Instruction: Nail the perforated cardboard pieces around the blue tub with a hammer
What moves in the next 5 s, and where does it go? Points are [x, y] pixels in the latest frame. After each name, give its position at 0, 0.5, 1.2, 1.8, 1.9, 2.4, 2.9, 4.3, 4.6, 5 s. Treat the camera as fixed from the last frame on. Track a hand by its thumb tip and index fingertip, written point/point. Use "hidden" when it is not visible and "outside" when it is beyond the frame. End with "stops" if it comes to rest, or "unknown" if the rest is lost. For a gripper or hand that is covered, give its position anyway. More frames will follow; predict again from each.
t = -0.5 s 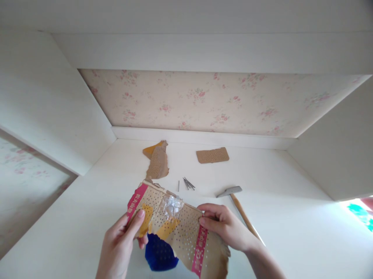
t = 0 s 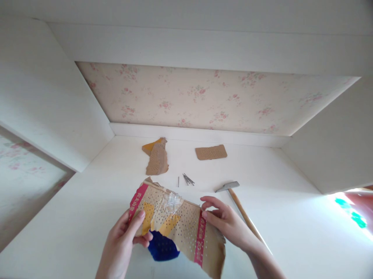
large perforated cardboard piece with red tape: [177, 223] [173, 232] [199, 226] [201, 223] [201, 222] [202, 221] [200, 218] [197, 219] stops
left hand: [146, 215]/[144, 215] [135, 234]/[136, 230] [166, 227]/[162, 238] [156, 226]/[146, 247] [154, 227]/[145, 248] [222, 262]/[218, 231] [215, 248]/[216, 230] [205, 235]/[212, 233] stops
right hand: [204, 211]/[200, 203] [206, 213]/[204, 202] [238, 209]/[231, 200] [242, 199]/[234, 197] [242, 194]/[234, 193] [194, 180]/[194, 174] unknown

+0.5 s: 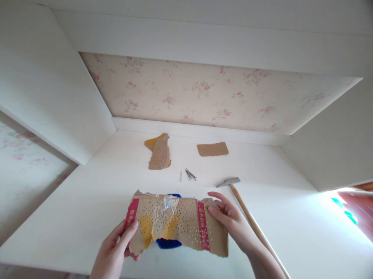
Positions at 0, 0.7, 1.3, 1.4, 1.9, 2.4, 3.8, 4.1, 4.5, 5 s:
large perforated cardboard piece with red tape: [178, 222] [203, 217] [205, 214] [205, 213] [206, 212] [203, 210] [201, 211] [201, 210] [201, 209] [203, 207]
left hand: [143, 222]/[142, 219] [172, 216]/[168, 227] [162, 215]/[152, 235] [161, 216]/[151, 236] [227, 248]/[223, 221] [218, 237]/[220, 220] [209, 224]/[216, 223] [209, 225]/[216, 222] [208, 224]/[215, 224] [212, 205]/[216, 203]
right hand: [211, 204]/[208, 195] [242, 202]/[234, 193] [245, 192]/[237, 191] [245, 187]/[237, 187] [197, 174]/[197, 169] unknown

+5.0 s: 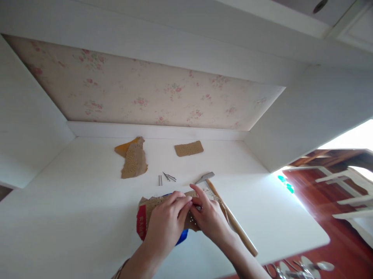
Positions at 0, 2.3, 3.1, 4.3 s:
large perforated cardboard piece with red tape: [182, 208] [185, 214] stops
hammer with wooden handle: [224, 208] [220, 225] [218, 228] [216, 228]
left hand: [188, 204]/[192, 201] [189, 199]/[188, 210] stops
right hand: [194, 205]/[188, 187] [219, 245]/[220, 261] [215, 243]/[221, 262] [215, 247]/[219, 264]

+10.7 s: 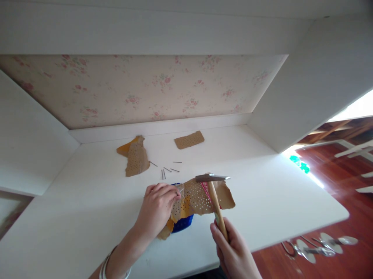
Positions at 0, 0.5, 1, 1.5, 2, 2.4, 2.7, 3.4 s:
large perforated cardboard piece with red tape: [190, 200] [190, 199] [203, 195] [200, 198] stops
hammer with wooden handle: [217, 208] [233, 204] [254, 207] [246, 207] [243, 205] [248, 207] [248, 206] [244, 206]
left hand: [178, 196]/[180, 199] [176, 194]/[178, 197] [181, 190]/[184, 193] [190, 194]/[193, 198] [189, 194]/[193, 198] [189, 194]/[194, 199] [190, 196]/[193, 199] [187, 196]/[193, 201]
right hand: [211, 222]/[215, 237] [218, 202]/[222, 214] [232, 201]/[240, 212] [228, 201]/[235, 212] [226, 200]/[232, 211] [229, 203]/[237, 214] [229, 202]/[237, 213] [226, 200]/[232, 212]

